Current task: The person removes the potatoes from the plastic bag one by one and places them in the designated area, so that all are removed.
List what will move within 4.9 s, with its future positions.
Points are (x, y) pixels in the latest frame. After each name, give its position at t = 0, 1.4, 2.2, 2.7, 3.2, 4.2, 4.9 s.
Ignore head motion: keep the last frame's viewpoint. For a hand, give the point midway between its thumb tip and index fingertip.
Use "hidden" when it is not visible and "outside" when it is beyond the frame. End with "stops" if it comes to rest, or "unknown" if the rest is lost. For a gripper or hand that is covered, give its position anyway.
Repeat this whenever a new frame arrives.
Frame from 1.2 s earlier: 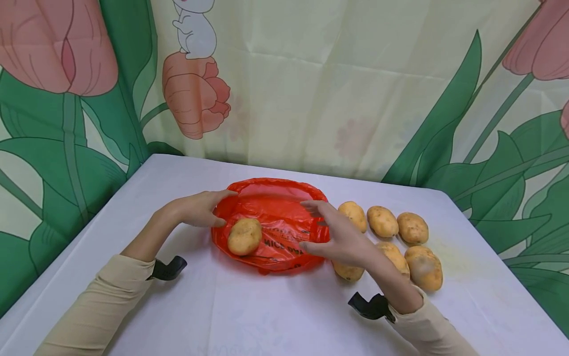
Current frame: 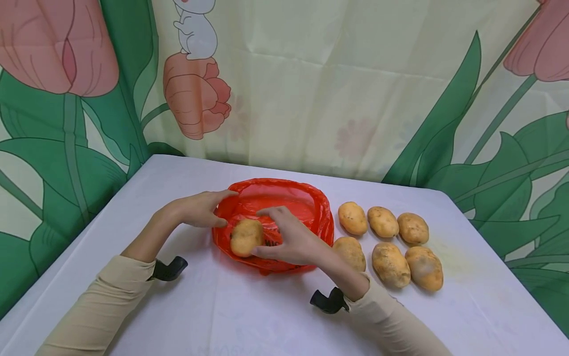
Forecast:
yellow-brown potato: (247, 237) (248, 239) (253, 238) (269, 236) (288, 235) (332, 231) (361, 228)
right hand: (257, 234) (247, 240) (253, 240) (270, 238) (290, 238) (337, 234) (366, 230)

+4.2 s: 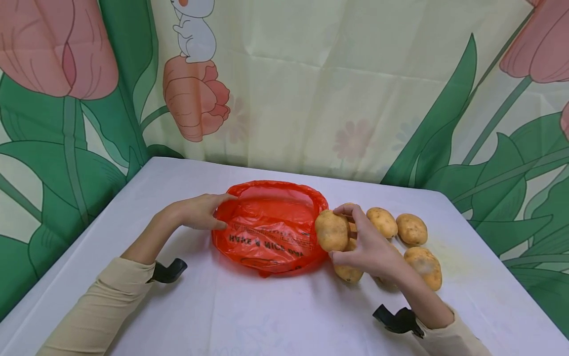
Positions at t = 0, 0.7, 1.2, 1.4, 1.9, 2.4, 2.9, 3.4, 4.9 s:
yellow-brown potato: (332, 231) (360, 228) (379, 228) (386, 229) (412, 235) (434, 240) (453, 247) (459, 256) (458, 265)
right hand: (336, 234) (365, 230) (385, 231) (392, 232) (416, 236) (439, 240) (460, 246) (466, 255) (463, 263)

